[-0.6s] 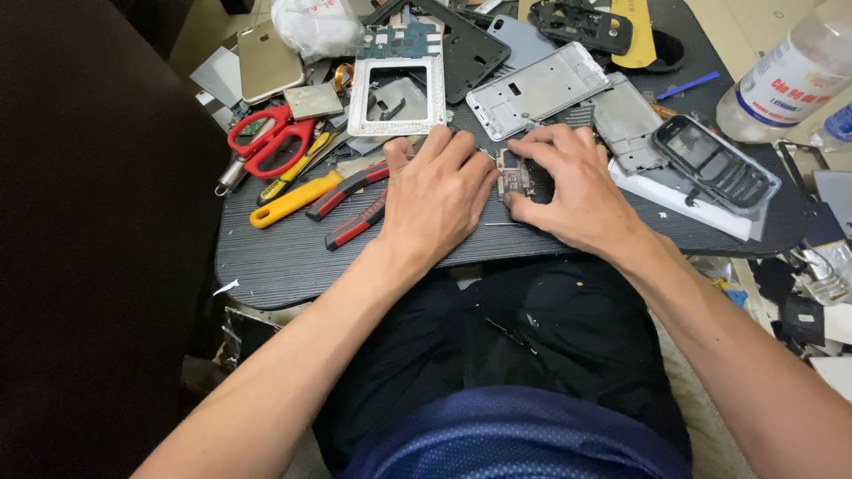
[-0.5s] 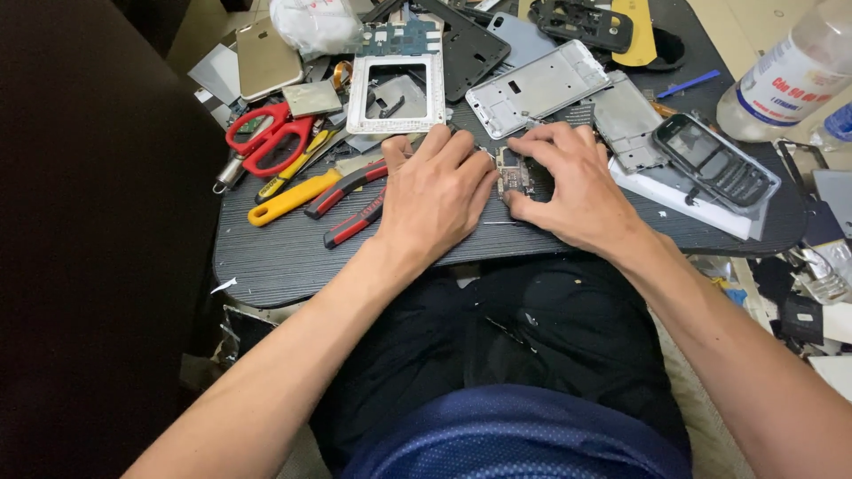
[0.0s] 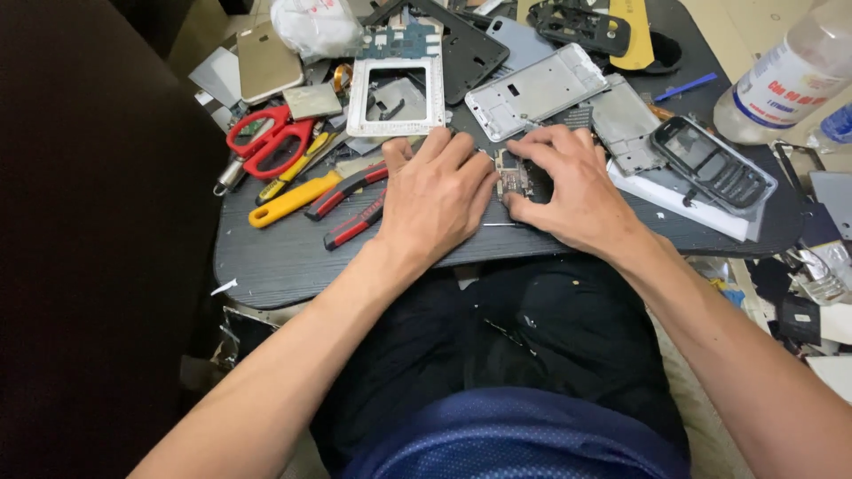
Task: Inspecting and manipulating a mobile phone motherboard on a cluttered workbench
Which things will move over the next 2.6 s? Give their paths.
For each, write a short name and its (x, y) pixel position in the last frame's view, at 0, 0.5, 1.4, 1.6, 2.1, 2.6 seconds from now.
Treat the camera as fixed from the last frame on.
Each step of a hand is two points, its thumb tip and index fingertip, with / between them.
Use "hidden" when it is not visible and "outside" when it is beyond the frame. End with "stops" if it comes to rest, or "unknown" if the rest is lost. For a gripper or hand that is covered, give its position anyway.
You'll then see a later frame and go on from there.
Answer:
small phone motherboard: (514, 176) (511, 173) (518, 176) (516, 178) (512, 180) (497, 177)
silver metal tweezers: hidden (455, 153) (436, 163) stops
thin metal blade tool: (498, 224) (498, 224) (461, 191) (453, 183) (457, 195) hidden
left hand: (497, 166)/(481, 171) (450, 154)/(451, 143) (473, 220)/(474, 209) (466, 204)/(465, 191) (468, 189)/(469, 181) (471, 202)/(473, 197)

